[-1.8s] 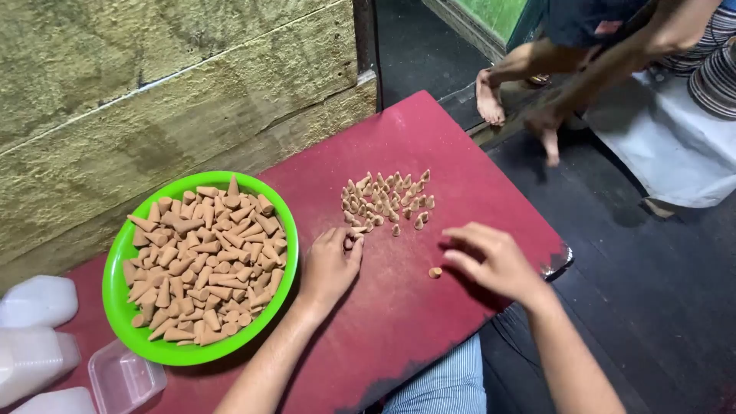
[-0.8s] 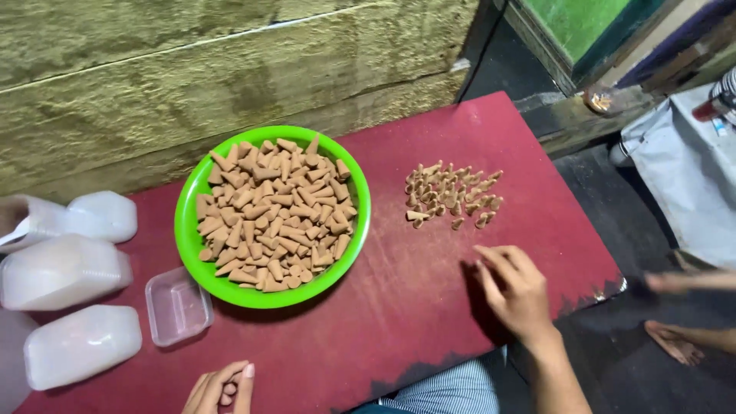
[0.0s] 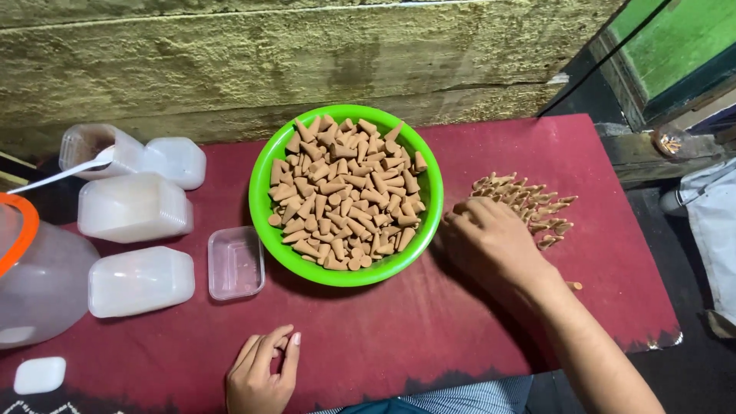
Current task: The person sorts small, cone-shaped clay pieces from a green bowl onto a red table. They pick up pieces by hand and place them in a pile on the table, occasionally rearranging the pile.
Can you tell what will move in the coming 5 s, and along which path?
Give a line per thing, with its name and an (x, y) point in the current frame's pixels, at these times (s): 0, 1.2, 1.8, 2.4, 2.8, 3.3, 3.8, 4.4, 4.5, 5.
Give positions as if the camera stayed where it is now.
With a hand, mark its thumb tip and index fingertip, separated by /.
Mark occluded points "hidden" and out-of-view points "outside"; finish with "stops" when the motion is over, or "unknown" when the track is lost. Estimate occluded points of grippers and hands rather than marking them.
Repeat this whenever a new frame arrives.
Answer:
right hand: (460, 232)/(454, 217) (524, 229)/(490, 201) (475, 225)/(489, 222) (452, 236)/(451, 222) (373, 224)/(375, 218) (496, 283)/(503, 278) (556, 290)/(566, 280) (386, 261)/(387, 239) (374, 253)/(383, 248) (381, 265)/(354, 246)

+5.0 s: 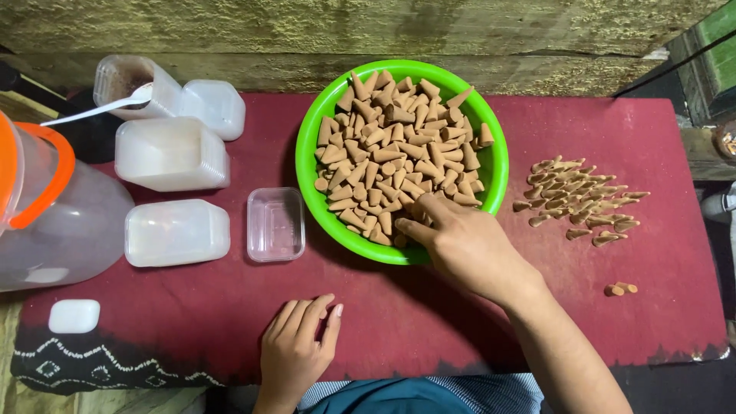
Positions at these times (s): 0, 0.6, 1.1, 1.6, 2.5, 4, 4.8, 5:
left hand: (336, 306)/(333, 300) (336, 306)/(332, 302) (337, 306)/(333, 301) (336, 306)/(333, 304) (338, 307)/(332, 303) (339, 316)/(335, 313) (332, 323)/(333, 321) (333, 323)/(333, 317)
right hand: (430, 245)/(403, 222) (407, 243)/(416, 235) (451, 226)/(448, 200) (389, 232)/(383, 227) (386, 208)/(375, 195) (616, 298)/(633, 306) (534, 315)/(542, 316) (542, 301)/(549, 334)

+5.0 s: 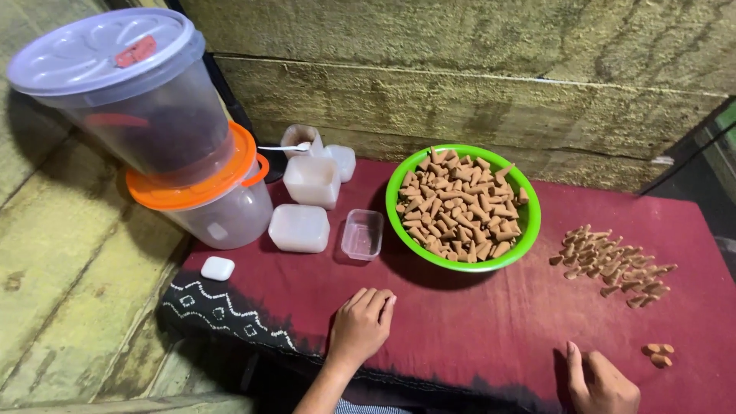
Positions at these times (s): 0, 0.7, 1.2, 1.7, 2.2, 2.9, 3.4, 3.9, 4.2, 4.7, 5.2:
left hand: (391, 300)/(391, 299) (393, 298)/(393, 296) (392, 295)/(394, 293) (403, 293)/(396, 295) (443, 249)/(438, 247) (474, 228)/(485, 209) (472, 198)/(481, 191) (505, 217)/(506, 222) (536, 298)/(532, 298) (546, 285)/(557, 272) (548, 277)/(546, 271)
right hand: (575, 341)/(583, 376) (579, 348)/(588, 378) (572, 345)/(583, 374) (558, 344)/(563, 359) (562, 343)/(571, 364) (561, 348)/(569, 363) (562, 345)/(567, 356) (562, 344)/(569, 357) (534, 342)/(555, 326) (530, 325)/(544, 319) (532, 313)/(557, 315)

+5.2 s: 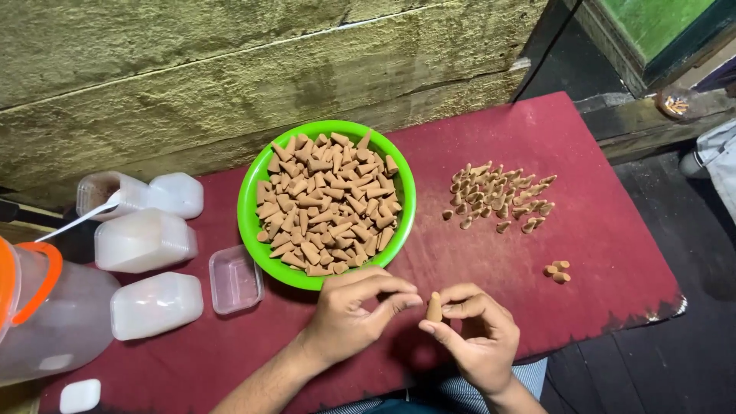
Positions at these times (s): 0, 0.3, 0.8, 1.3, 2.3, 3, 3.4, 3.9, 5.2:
small brown clay cone: (434, 307) (466, 295) (554, 284) (554, 281) (485, 296) hidden hidden hidden hidden
left hand: (418, 299)/(414, 293) (371, 236)/(373, 235) (364, 224)/(361, 214) (355, 224)/(354, 216) (394, 171)/(390, 152) (324, 227)/(313, 208) (310, 233)/(301, 207) (317, 237)/(308, 211) (219, 208)/(217, 195)
right hand: (423, 324)/(446, 318) (466, 304)/(463, 286) (554, 288)/(561, 285) (555, 292)/(574, 282) (492, 306)/(497, 301) (404, 207)/(392, 186) (390, 167)/(379, 161) (395, 217)/(394, 185) (250, 255)/(244, 215)

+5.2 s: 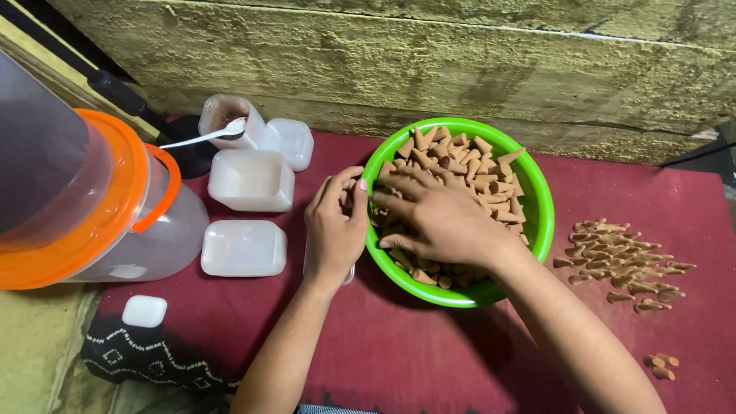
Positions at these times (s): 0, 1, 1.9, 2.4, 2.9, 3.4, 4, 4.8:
small brown clay cone: hidden hidden hidden (399, 216) (363, 197) stops
left hand: (359, 184)/(361, 170) (386, 214)/(386, 197) (380, 206)/(384, 192) (397, 230)/(397, 209) (364, 209)/(356, 190) (364, 207)/(355, 191) (369, 212)/(362, 195) (366, 211)/(359, 197)
right hand: (376, 245)/(375, 199) (488, 212)/(480, 198) (409, 197)/(404, 185) (433, 212)/(447, 188) (435, 208)/(428, 198) (431, 212)/(441, 202) (462, 212)/(472, 206) (433, 202)/(443, 190)

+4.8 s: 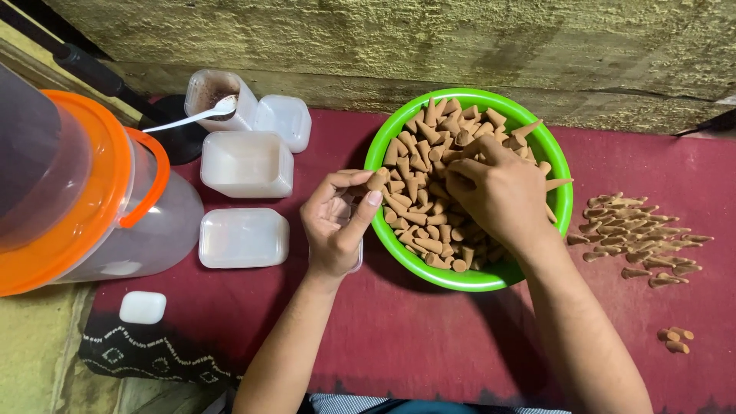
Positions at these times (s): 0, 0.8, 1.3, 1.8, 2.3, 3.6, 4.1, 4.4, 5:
small brown clay cone: (377, 179) (384, 181) (385, 181) (390, 183) (393, 182) (392, 180) (398, 184) (401, 185) (409, 198)
left hand: (379, 193)/(370, 178) (388, 197)/(379, 179) (385, 195)/(377, 179) (391, 197)/(381, 181) (396, 197)/(387, 179) (389, 197)/(383, 176) (395, 200)/(389, 181) (398, 200)/(392, 182) (408, 211)/(402, 193)
right hand: (446, 181)/(456, 168) (434, 182)/(432, 182) (438, 185)/(447, 191) (424, 194)/(436, 188) (423, 189)/(438, 188) (459, 260)/(462, 245) (473, 247)/(484, 245) (484, 252)/(484, 237) (465, 244)/(459, 236)

